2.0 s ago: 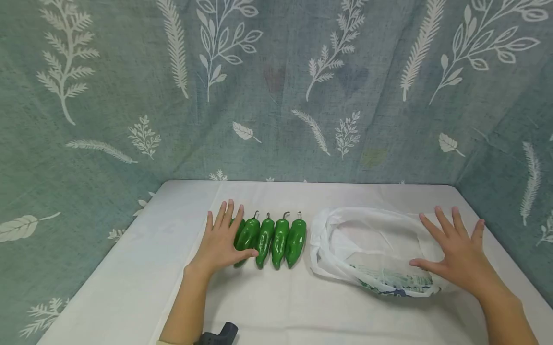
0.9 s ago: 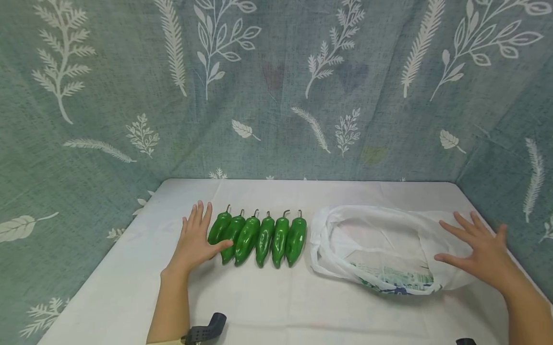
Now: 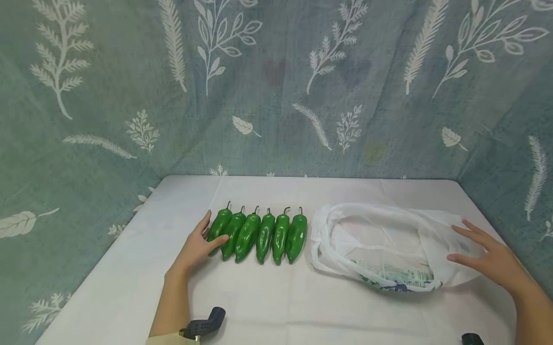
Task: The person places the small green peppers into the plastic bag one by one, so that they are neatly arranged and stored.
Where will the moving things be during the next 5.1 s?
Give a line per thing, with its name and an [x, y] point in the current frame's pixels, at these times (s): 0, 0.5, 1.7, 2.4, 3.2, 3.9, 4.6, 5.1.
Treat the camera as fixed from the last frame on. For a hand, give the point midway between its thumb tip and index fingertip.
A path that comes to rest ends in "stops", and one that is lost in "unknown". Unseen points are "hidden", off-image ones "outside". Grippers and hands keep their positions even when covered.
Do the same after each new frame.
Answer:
green pepper: [219, 226] [219, 225] [217, 222] [216, 218] [243, 209] [274, 204] [305, 198] [334, 204]
left hand: [209, 222] [211, 224] [203, 224] [202, 219] [230, 211] [261, 204] [291, 197] [319, 201]

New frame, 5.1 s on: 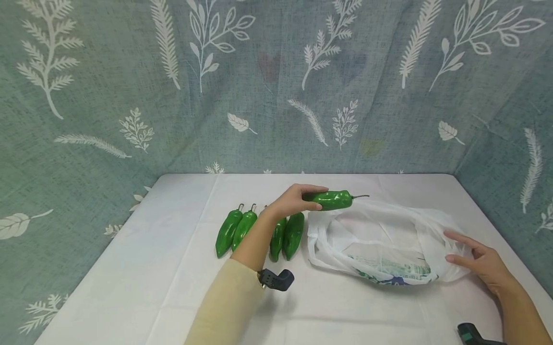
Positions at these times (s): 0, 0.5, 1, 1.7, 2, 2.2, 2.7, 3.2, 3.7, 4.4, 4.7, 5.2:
green pepper: [330, 200] [359, 210] [369, 219] [373, 218] [374, 219] [373, 218] [372, 218] [367, 218] stops
left hand: [315, 198] [342, 207] [354, 216] [358, 214] [356, 215] [354, 215] [357, 217] [355, 219] [347, 218] [322, 211] [313, 214] [291, 216]

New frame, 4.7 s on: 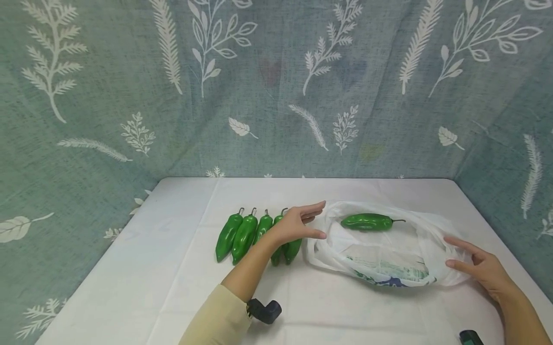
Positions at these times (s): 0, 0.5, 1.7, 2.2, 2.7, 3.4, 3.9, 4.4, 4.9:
green pepper: [228, 236] [228, 236] [228, 236] [228, 236] [228, 236] [228, 236] [226, 233] [226, 228] [223, 224]
left hand: [314, 219] [292, 220] [248, 229] [234, 230] [222, 228] [219, 227] [217, 227] [219, 226] [214, 224]

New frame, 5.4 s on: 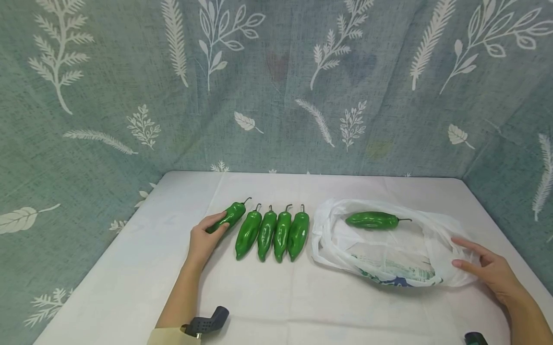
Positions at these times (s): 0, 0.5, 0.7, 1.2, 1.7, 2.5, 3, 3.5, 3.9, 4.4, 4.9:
green pepper: [229, 217] [232, 215] [233, 214] [240, 214] [253, 215] [283, 213] [308, 217] [342, 222] [365, 224] [384, 230] [381, 235]
left hand: [219, 217] [221, 216] [223, 215] [232, 215] [243, 216] [273, 213] [297, 216] [331, 219] [354, 222] [372, 229] [370, 232]

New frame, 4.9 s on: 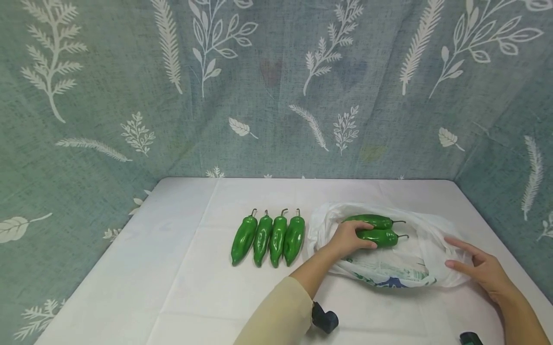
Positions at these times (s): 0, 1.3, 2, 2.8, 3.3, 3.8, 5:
green pepper: [245, 239] [245, 239] [245, 239] [245, 239] [245, 239] [231, 238] [233, 226]
left hand: [365, 234] [337, 227] [297, 222] [251, 218] [236, 220] [233, 225] [233, 225]

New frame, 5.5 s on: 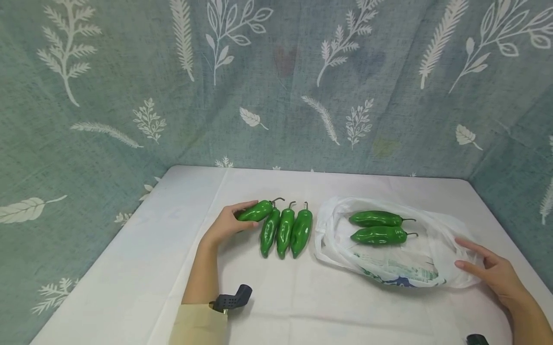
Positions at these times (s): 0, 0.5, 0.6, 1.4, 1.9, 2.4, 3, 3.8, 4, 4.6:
green pepper: [256, 212] [271, 205] [274, 204] [304, 204] [330, 208] [359, 215] [390, 233] [396, 250] stops
left hand: [248, 212] [264, 207] [266, 206] [297, 205] [321, 208] [349, 216] [379, 233] [381, 249] [380, 248] [379, 243]

